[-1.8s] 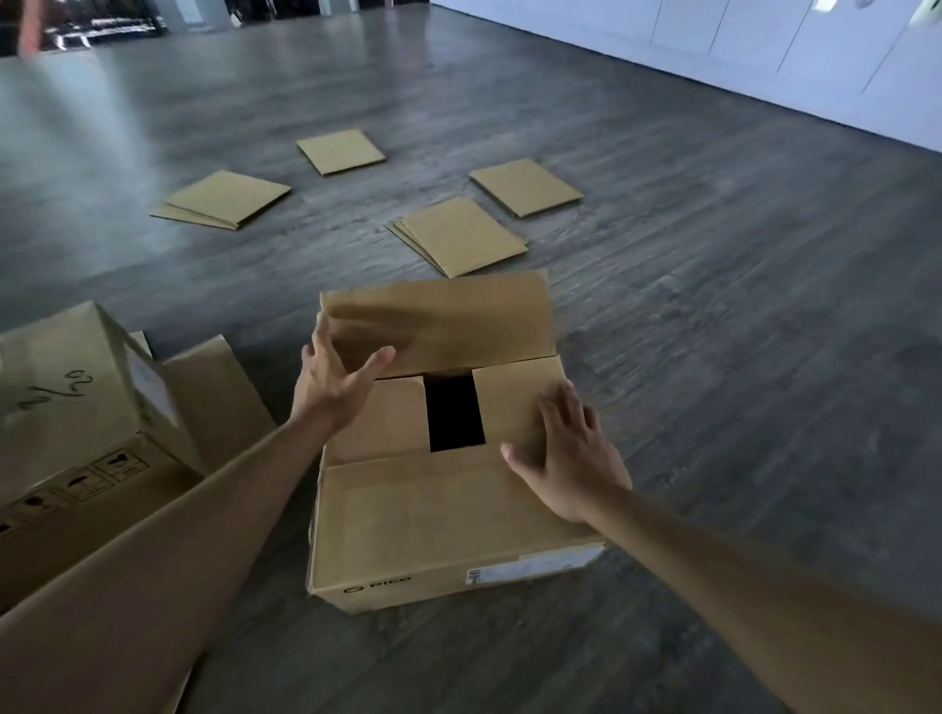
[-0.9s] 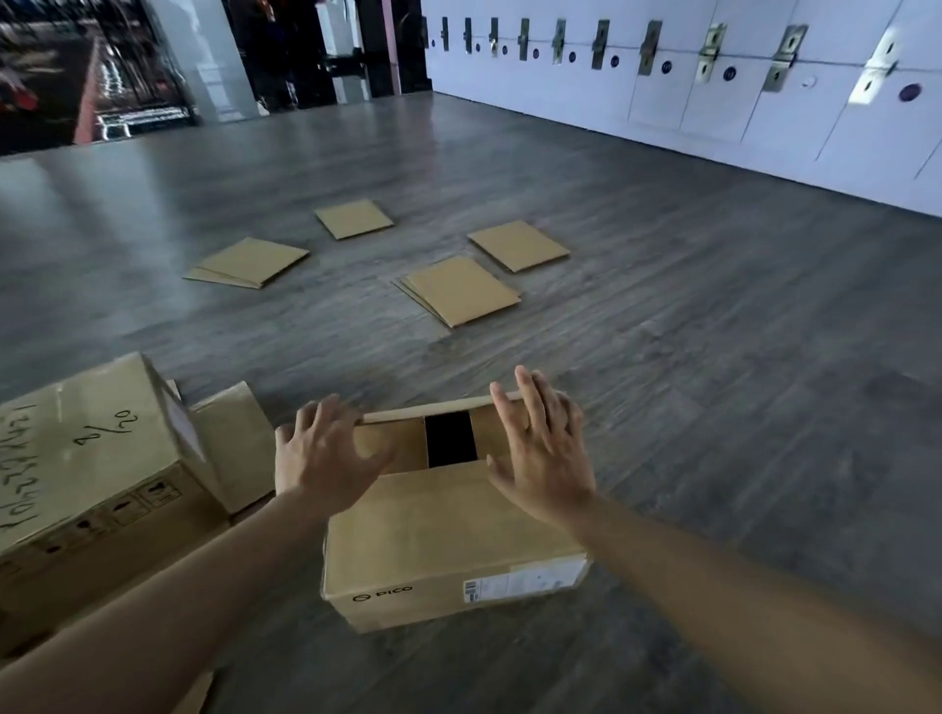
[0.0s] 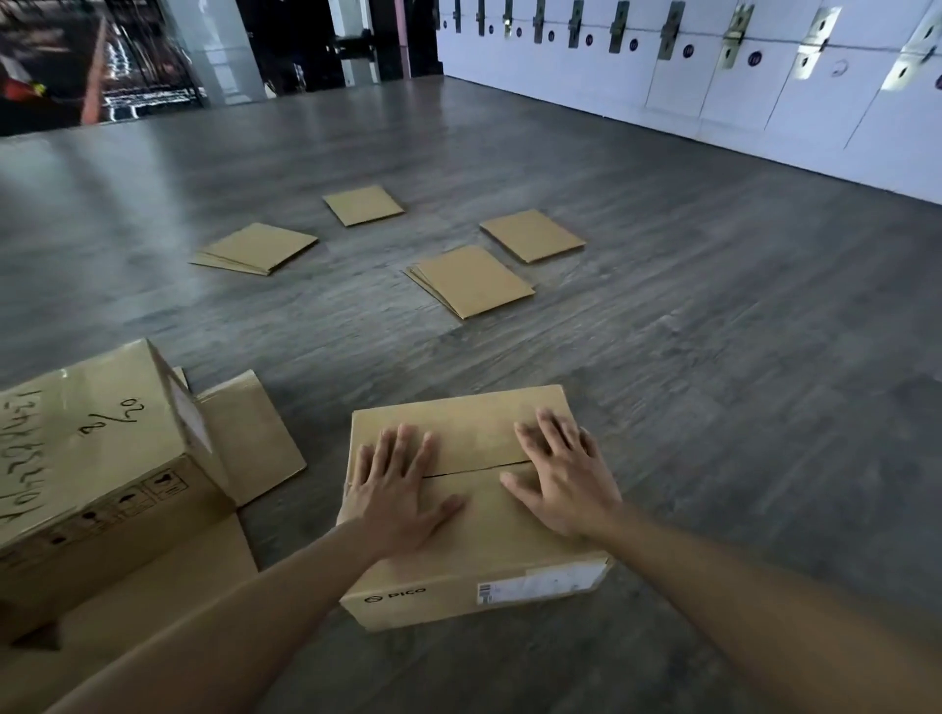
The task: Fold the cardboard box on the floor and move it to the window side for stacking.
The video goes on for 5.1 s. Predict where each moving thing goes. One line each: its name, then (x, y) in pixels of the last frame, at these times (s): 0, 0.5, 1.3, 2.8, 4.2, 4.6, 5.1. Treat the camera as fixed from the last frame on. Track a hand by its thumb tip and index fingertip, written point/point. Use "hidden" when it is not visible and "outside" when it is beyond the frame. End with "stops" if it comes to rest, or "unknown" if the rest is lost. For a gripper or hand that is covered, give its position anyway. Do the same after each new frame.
brown PICO cardboard box: (474, 501) (472, 503) (477, 453) hidden hidden hidden hidden
left hand: (459, 492)/(429, 428) (403, 462)/(321, 440) (400, 397)/(364, 441) unknown
right hand: (506, 470)/(521, 420) (529, 444)/(569, 399) (543, 390)/(564, 420) unknown

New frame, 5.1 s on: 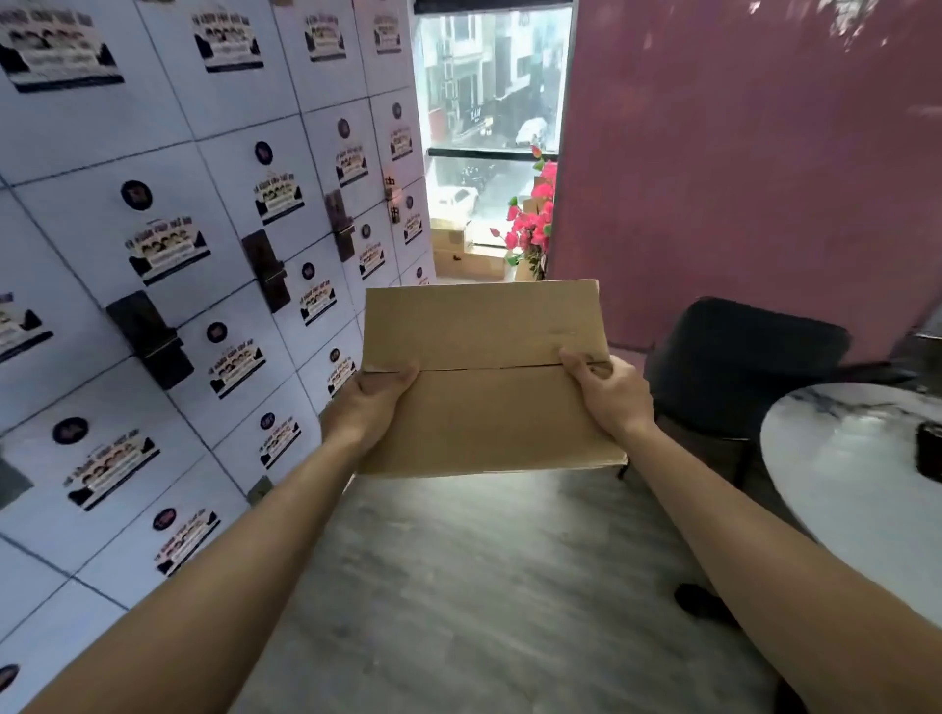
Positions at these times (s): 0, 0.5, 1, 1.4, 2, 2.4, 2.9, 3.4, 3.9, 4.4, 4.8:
brown PICO cardboard box: (489, 378) (471, 254) (484, 199) (481, 184) (488, 163) (482, 155) (485, 148) (480, 148) (484, 167) (490, 199) (491, 218)
left hand: (415, 348)/(397, 366) (427, 230)/(417, 253) (450, 180)/(437, 203) (455, 171)/(446, 186) (468, 149)/(457, 164) (464, 143)/(457, 157) (469, 139)/(459, 150) (466, 139)/(458, 148) (473, 162)/(466, 172) (479, 195)/(472, 204) (480, 214)/(470, 222)
right hand: (557, 339)/(567, 361) (517, 231)/(529, 250) (516, 177)/(524, 193) (507, 168)/(514, 182) (510, 150)/(516, 164) (500, 144)/(506, 159) (502, 139)/(508, 151) (495, 142)/(500, 153) (498, 163)/(501, 171) (503, 196)/(506, 202) (504, 213)/(507, 221)

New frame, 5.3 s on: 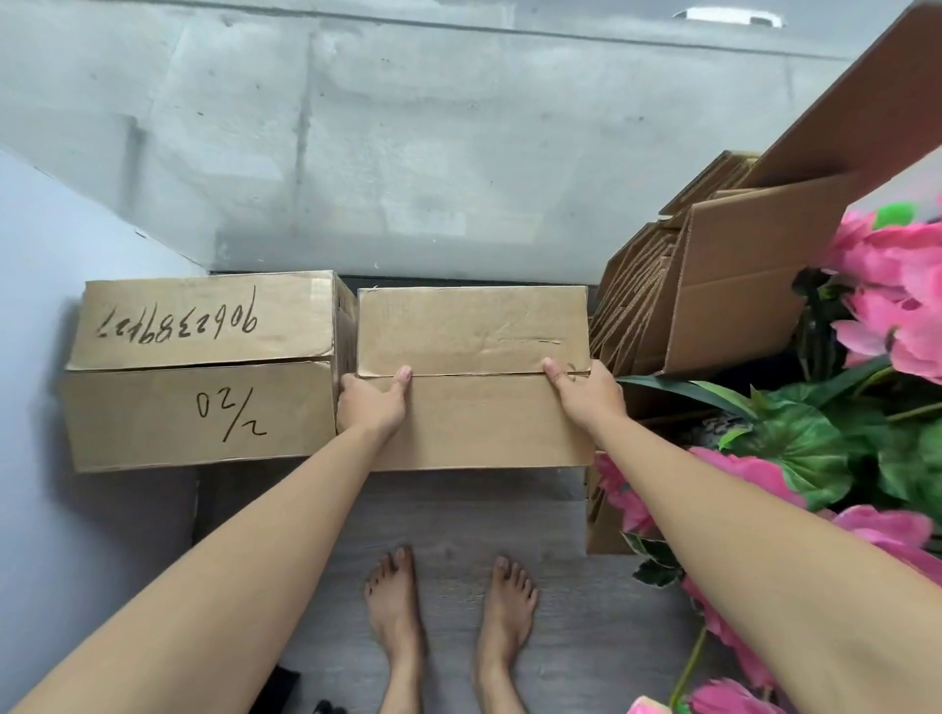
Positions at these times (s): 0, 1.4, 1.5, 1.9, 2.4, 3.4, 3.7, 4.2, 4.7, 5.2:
left hand: (402, 366)/(353, 384) (441, 398)/(383, 321) (440, 409)/(377, 321) (474, 675)/(395, 440) outside unknown
right hand: (546, 358)/(569, 372) (570, 377)/(618, 351) (585, 393)/(638, 363) outside/(905, 577) outside unknown

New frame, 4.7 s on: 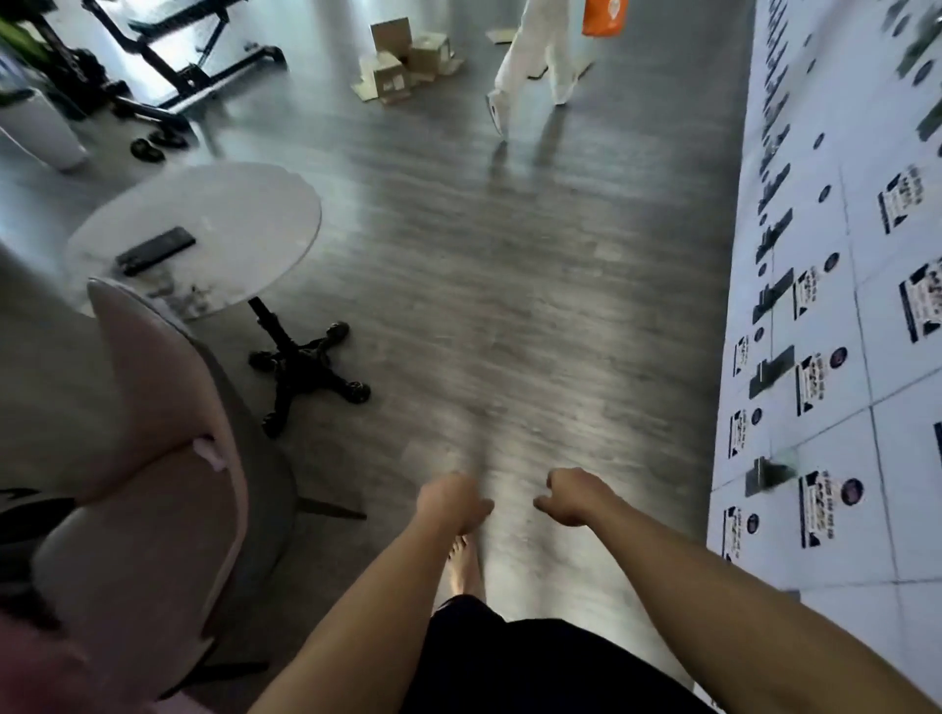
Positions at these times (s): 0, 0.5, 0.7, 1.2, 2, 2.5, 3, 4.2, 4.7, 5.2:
left hand: (487, 489)/(466, 478) (498, 302)/(484, 307) (513, 255)/(499, 260) (500, 168)/(489, 176) (519, 55)/(510, 64) (514, 22)/(508, 30) outside outside outside outside
right hand: (530, 487)/(549, 478) (526, 327)/(541, 332) (549, 268)/(560, 277) (531, 175)/(543, 177) (538, 66)/(548, 74) (529, 32)/(537, 40) (529, 1)/(536, 8) outside outside outside

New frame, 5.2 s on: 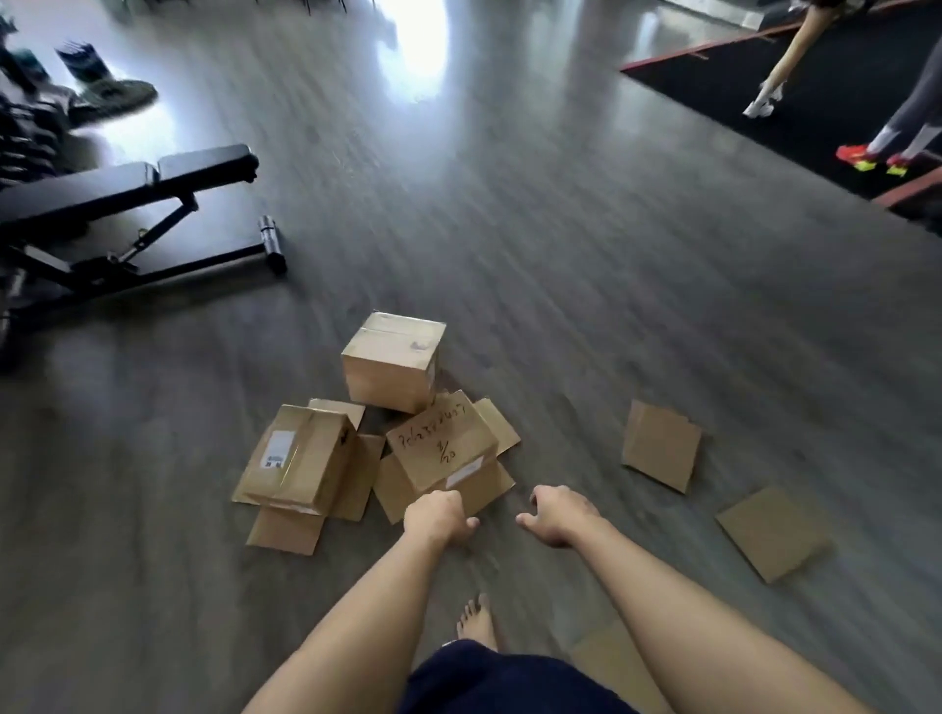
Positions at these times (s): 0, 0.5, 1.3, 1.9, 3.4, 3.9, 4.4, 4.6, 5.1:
cardboard box marked 8/20: (445, 449) (445, 449) (445, 449) (446, 444) (447, 406) (450, 409) (450, 408) (442, 393) (441, 405)
left hand: (479, 512)/(460, 507) (476, 431)/(459, 438) (436, 439)/(422, 440) (420, 436)/(406, 448) (436, 437)/(408, 427) (433, 427)/(418, 422) (425, 417)/(409, 417) (423, 420)/(410, 416) (426, 442)/(415, 441)
right hand: (522, 507)/(540, 497) (524, 417)/(535, 414) (479, 417)/(487, 411) (461, 408)/(474, 407) (483, 410)/(489, 384) (486, 413)/(483, 397) (484, 389)/(485, 383) (483, 396)/(485, 374) (485, 412)/(487, 390)

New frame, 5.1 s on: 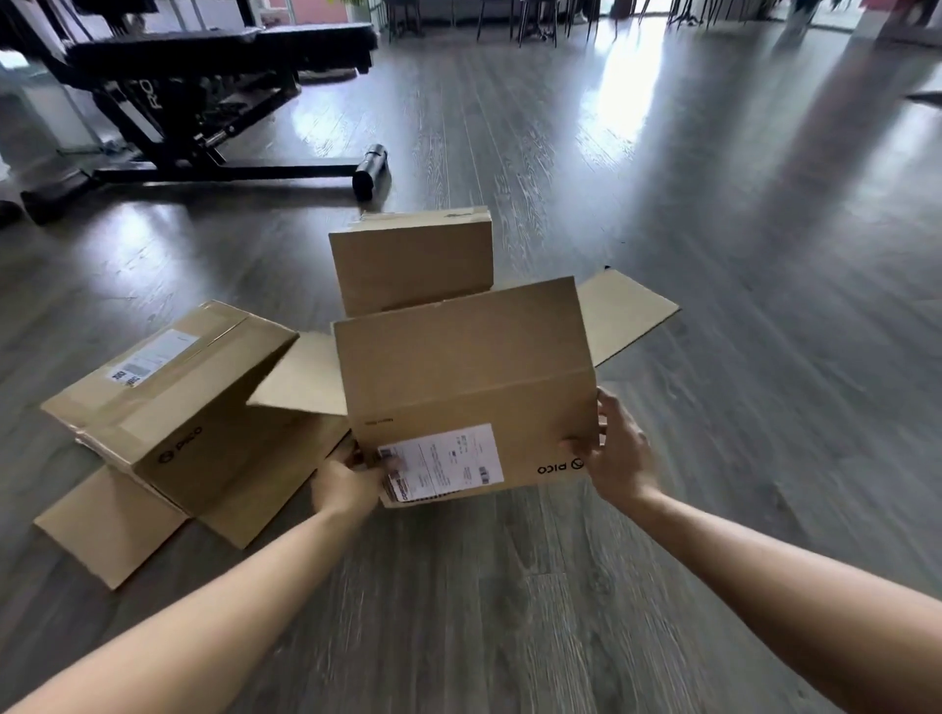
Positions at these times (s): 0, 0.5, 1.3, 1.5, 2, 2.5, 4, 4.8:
cardboard box marked 8/20: (471, 395) (482, 412) (476, 414) (477, 415) (479, 420) (486, 430) stops
left hand: (396, 459)/(377, 448) (409, 490)/(396, 492) (431, 413)/(396, 357) (427, 392)/(398, 365) (474, 491)/(444, 439) (469, 503)/(449, 437) (477, 492)/(443, 419) (478, 490)/(444, 417)
right hand: (569, 442)/(589, 391) (573, 482)/(587, 464) (534, 434)/(545, 364) (526, 416)/(541, 364) (497, 471)/(509, 435) (499, 511)/(508, 440) (497, 482)/(504, 424) (613, 404)/(665, 366)

